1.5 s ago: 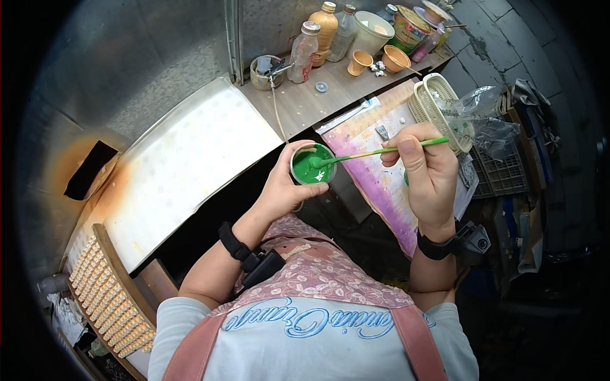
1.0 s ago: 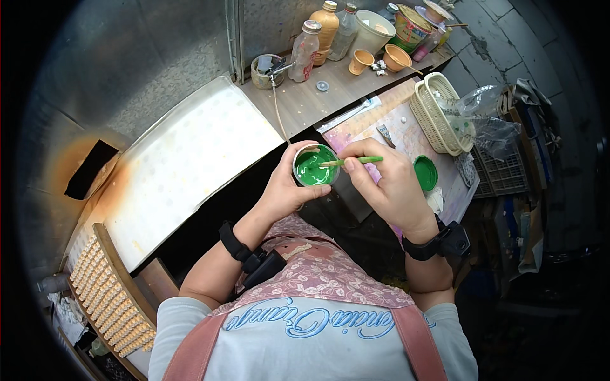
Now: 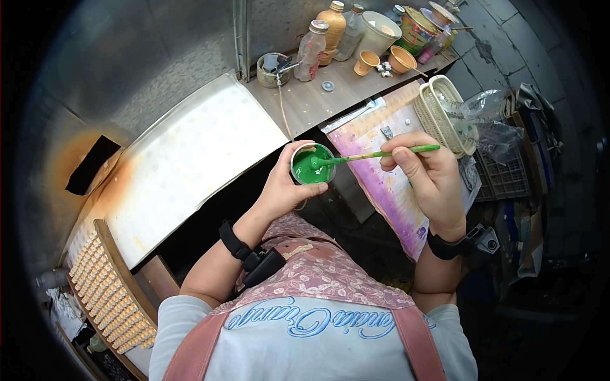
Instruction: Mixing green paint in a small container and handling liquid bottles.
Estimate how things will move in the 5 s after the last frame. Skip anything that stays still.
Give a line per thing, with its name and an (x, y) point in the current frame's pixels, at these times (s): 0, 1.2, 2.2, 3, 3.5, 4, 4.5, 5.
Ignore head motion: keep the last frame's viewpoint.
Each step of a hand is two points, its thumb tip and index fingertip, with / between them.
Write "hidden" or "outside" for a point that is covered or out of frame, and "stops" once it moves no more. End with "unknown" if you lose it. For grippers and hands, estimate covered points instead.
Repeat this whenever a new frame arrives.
small clear cup of green paint: (313, 165) (317, 167) (373, 166) (422, 172) (419, 174) (418, 175) (415, 174) (414, 172)
green-stained stirring stick: (376, 154) (356, 155) (444, 176) (472, 193) (447, 199) (457, 192) (454, 187) (454, 187)
left hand: (326, 190)/(313, 144) (330, 191)/(318, 147) (380, 192)/(379, 149) (424, 188)/(425, 161) (422, 189)/(420, 164) (422, 191)/(419, 164) (418, 190)/(416, 163) (416, 189)/(416, 161)
right hand: (394, 153)/(385, 148) (359, 150)/(356, 153) (473, 177)/(457, 178) (488, 203)/(479, 198) (453, 203)/(449, 201) (464, 195)/(460, 194) (463, 185)/(458, 188) (459, 190)/(456, 188)

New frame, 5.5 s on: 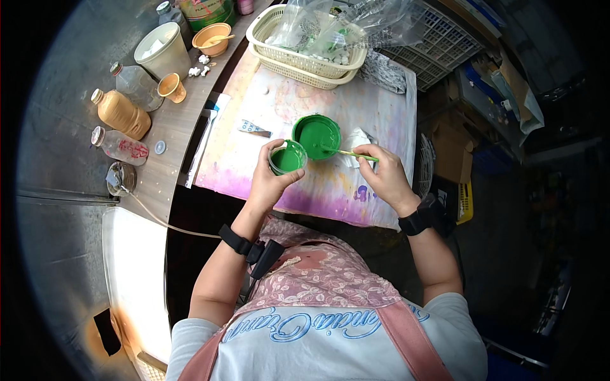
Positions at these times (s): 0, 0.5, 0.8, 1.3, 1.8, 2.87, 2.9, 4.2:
small clear cup of green paint: (287, 158) (278, 162) (275, 163) stops
green-stained stirring stick: (351, 153) (329, 157) (329, 163) (350, 142) (365, 130) (357, 138) (357, 140) (362, 127)
left hand: (303, 173)/(283, 142) (295, 176)/(274, 145) (291, 177)/(271, 146) stops
right hand: (361, 160)/(358, 151) (340, 168)/(336, 160) (338, 171)/(335, 164) (363, 147)/(360, 141) (381, 136)/(379, 130) (370, 143)/(366, 138) (369, 144)/(366, 139) (371, 122)/(369, 123)

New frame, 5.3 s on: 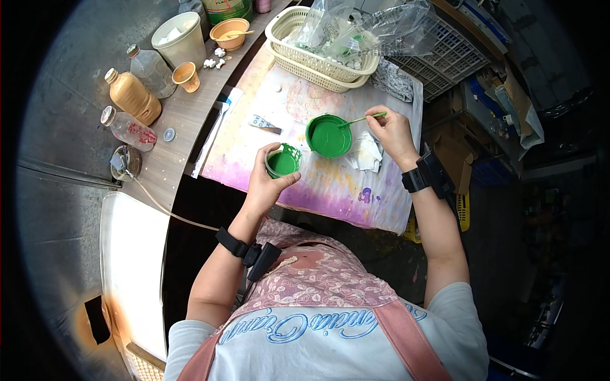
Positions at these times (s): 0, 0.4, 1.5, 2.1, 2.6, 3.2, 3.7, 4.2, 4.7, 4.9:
small clear cup of green paint: hidden hidden (285, 159) (284, 161) (286, 160) (303, 156) (289, 168) (281, 174) (273, 180) (269, 180)
green-stained stirring stick: (362, 119) (361, 117) (373, 119) (366, 134) (380, 122) (372, 151) (328, 176) (304, 163) (283, 173) (288, 160)
right hand: (368, 118)/(367, 115) (367, 118)/(365, 114) (386, 121)/(384, 116) (375, 136)/(372, 131) (394, 124)/(392, 118) (392, 153)/(388, 146) (335, 176)/(330, 168) (310, 162)/(305, 157) (293, 171)/(284, 166) (298, 161)/(293, 154)

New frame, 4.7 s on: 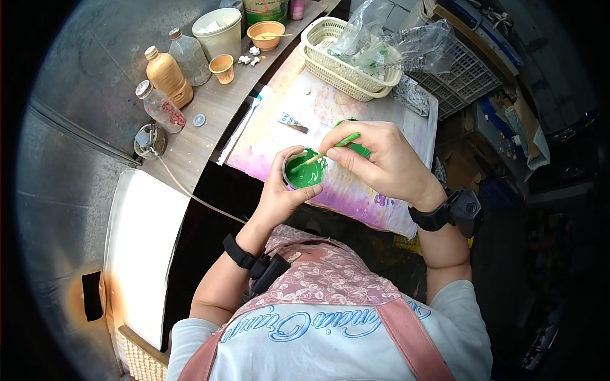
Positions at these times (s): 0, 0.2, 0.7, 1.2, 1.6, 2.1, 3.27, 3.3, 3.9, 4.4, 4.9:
small clear cup of green paint: (304, 169) (300, 168) (300, 170) (297, 168) (296, 168) (296, 169) (289, 169) (289, 169) (292, 171) (293, 173) (289, 168)
green-stained stirring stick: (326, 153) (328, 145) (319, 149) (327, 157) (322, 164) (311, 154) (349, 143) (349, 143) (312, 148) (300, 162) (316, 149)
right hand: (336, 152)/(327, 147) (338, 146)/(333, 140) (324, 150)/(322, 145) (326, 158)/(325, 152) (321, 163)/(319, 159) (314, 158)/(314, 153) (356, 140)/(362, 133) (356, 140)/(363, 133) (311, 147)/(320, 142) (299, 161)/(305, 158) (308, 149)/(315, 148)

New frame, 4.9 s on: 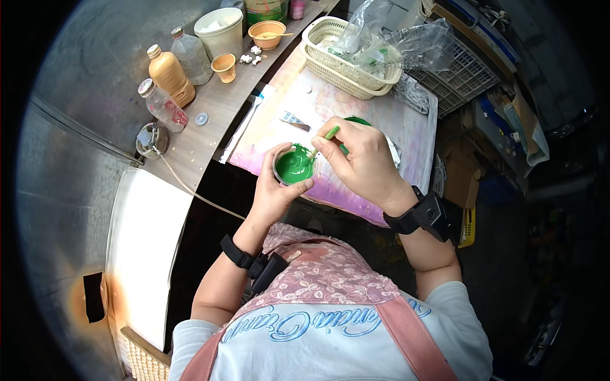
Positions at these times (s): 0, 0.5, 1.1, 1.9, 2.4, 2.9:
small clear cup of green paint: (294, 165) hidden hidden (305, 166) (316, 161) (321, 163)
green-stained stirring stick: (322, 144) (318, 153) (330, 151) (395, 133) (367, 140) (401, 129)
right hand: (314, 143)/(320, 143) (314, 148)/(321, 148) (323, 145)/(330, 146) (406, 122)/(407, 120) (371, 134)/(370, 133) (420, 118)/(411, 119)

